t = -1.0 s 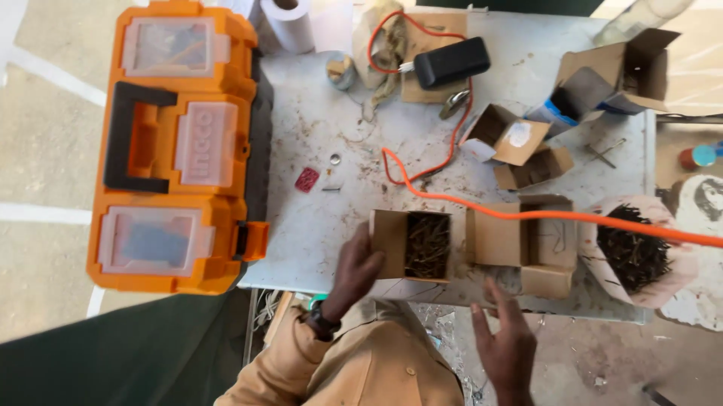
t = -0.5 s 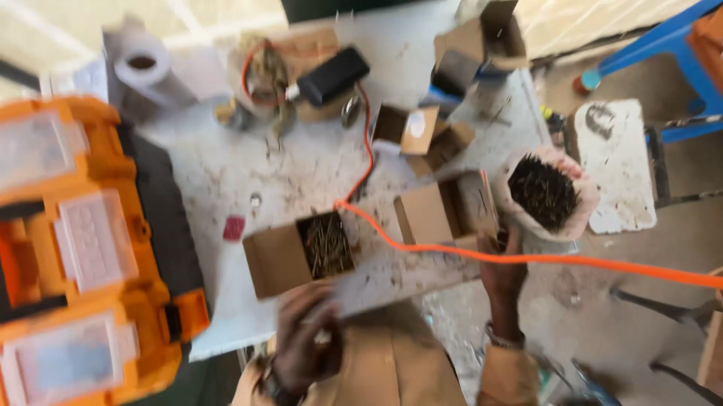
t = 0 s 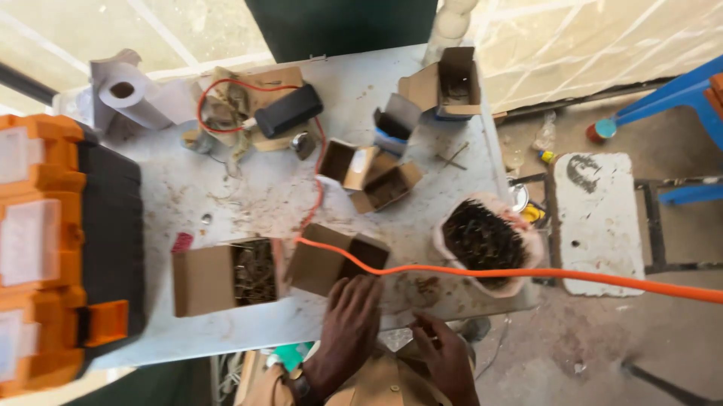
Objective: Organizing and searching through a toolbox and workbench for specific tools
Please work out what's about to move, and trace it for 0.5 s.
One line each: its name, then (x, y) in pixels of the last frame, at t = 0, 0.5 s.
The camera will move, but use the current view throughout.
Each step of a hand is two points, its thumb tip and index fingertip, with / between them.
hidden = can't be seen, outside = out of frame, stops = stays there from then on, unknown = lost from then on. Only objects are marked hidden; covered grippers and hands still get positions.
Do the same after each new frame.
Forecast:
empty brown cardboard box: (352, 262) (398, 270)
left hand: (377, 309)/(381, 283) (469, 319)/(446, 292)
right hand: (416, 326)/(416, 313) (557, 307)/(548, 288)

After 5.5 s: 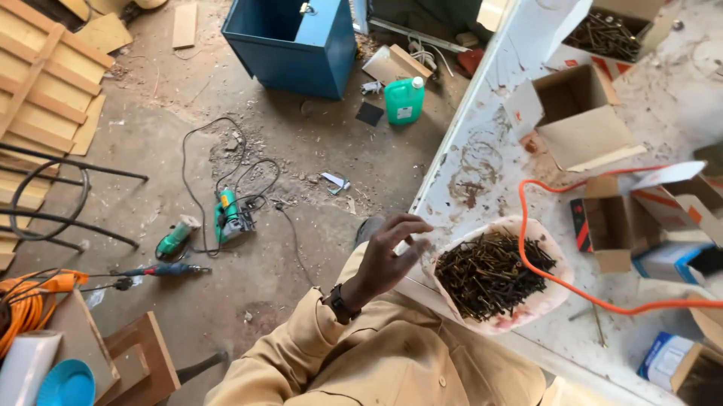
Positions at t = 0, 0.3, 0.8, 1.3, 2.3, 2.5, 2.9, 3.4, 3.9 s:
white plastic tub of dark nails: (498, 274) (499, 285) (490, 303) (479, 286) (474, 294) (475, 295) (488, 307) stops
left hand: (428, 241)/(432, 231) (441, 282)/(448, 259) (451, 265)/(468, 227) (443, 265)/(466, 233) (407, 266)/(425, 241) (408, 267)/(427, 241) (476, 298)/(482, 287) (484, 305)/(482, 308) (479, 274)/(485, 274)

